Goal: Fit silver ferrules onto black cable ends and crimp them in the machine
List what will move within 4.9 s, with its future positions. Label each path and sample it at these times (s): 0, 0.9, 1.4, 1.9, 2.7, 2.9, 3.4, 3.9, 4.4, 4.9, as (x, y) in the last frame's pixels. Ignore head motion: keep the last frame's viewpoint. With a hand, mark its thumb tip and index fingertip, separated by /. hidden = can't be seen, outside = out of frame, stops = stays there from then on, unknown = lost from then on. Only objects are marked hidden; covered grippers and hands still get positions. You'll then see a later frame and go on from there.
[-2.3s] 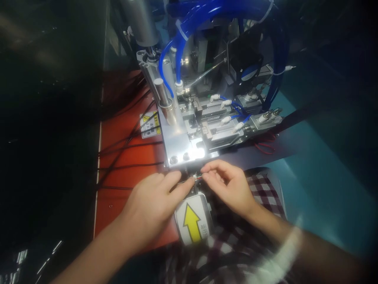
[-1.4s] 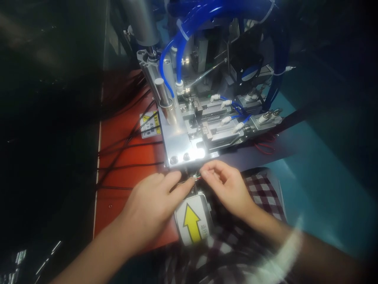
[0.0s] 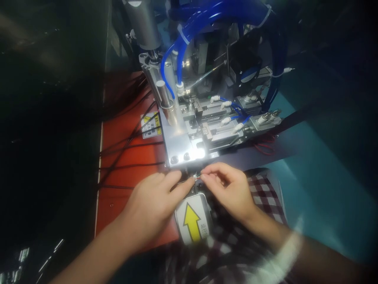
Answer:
right hand: (203, 176)/(202, 176) (202, 174)/(203, 179) (201, 174)/(202, 180) (201, 174)/(201, 178) (199, 172)/(200, 178) stops

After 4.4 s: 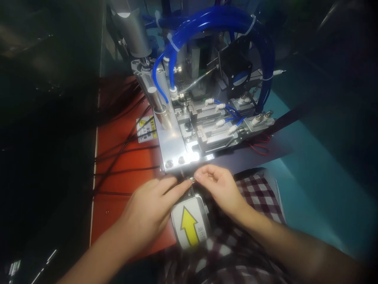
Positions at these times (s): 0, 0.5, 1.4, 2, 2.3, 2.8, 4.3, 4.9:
left hand: (172, 194)/(189, 183) (169, 195)/(187, 183) (171, 195)/(188, 182) (166, 195)/(188, 182) (170, 195)/(188, 183) (169, 195)/(188, 182) (182, 205)/(189, 183) (170, 196)/(185, 183)

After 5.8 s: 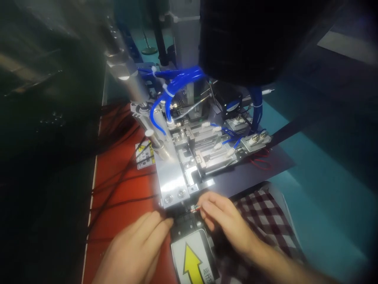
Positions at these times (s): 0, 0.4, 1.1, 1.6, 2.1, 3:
black cable with stripped end: (182, 214) (181, 215) (180, 216) (180, 215) (160, 221) (154, 220)
left hand: (153, 235)/(171, 222) (159, 235)/(173, 224) (158, 237)/(172, 223) (163, 231)/(174, 224) (139, 242)/(151, 233) (109, 264)/(135, 240)
right hand: (200, 202)/(201, 212) (197, 208)/(200, 214) (200, 203)/(202, 214) (198, 203)/(203, 215) (195, 205)/(201, 218) (209, 207)/(217, 218)

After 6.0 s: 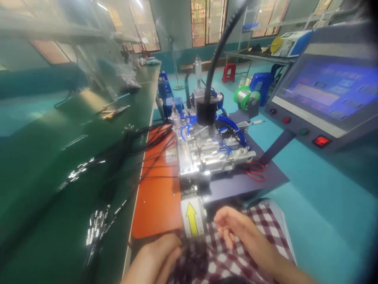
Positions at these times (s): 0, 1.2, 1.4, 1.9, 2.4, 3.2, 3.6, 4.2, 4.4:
black cable with stripped end: hidden (206, 245) (205, 242) (202, 230) (201, 227) (202, 230) stops
left hand: (186, 250)/(192, 259) (209, 248)/(209, 263) (210, 243)/(210, 256) (202, 230)/(202, 238) (201, 231)/(202, 236) (202, 233)/(202, 239) (199, 231)/(200, 234) (198, 230)/(199, 239) (199, 229)/(199, 240)
right hand: (228, 217)/(218, 230) (209, 241)/(208, 249) (208, 232)/(205, 241) (211, 232)/(201, 226) (210, 232)/(201, 224) (205, 229)/(206, 235) (203, 229)/(208, 242) (202, 232)/(206, 245) (201, 233)/(203, 242)

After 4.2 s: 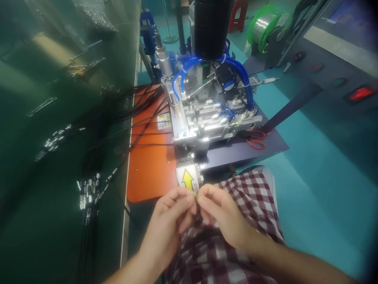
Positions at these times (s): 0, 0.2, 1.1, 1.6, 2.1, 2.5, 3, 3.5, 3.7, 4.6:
black cable with stripped end: (196, 196) (195, 196) (198, 197) (200, 206) (199, 199) (196, 197) (194, 197) (193, 194) (193, 195) (194, 198)
left hand: (194, 196)/(194, 203) (194, 195)/(194, 204) (196, 198)/(195, 205) (201, 204)/(200, 212) (197, 199)/(196, 206) (195, 197)/(193, 205) (192, 195)/(192, 202) stops
right hand: (197, 197)/(202, 209) (197, 198)/(198, 205) (199, 199)/(200, 201) (204, 205)/(206, 210) (201, 194)/(200, 197) (198, 198)/(200, 203) (196, 198)/(198, 202) (194, 195)/(196, 197) (193, 196)/(195, 197) (195, 198)/(199, 202)

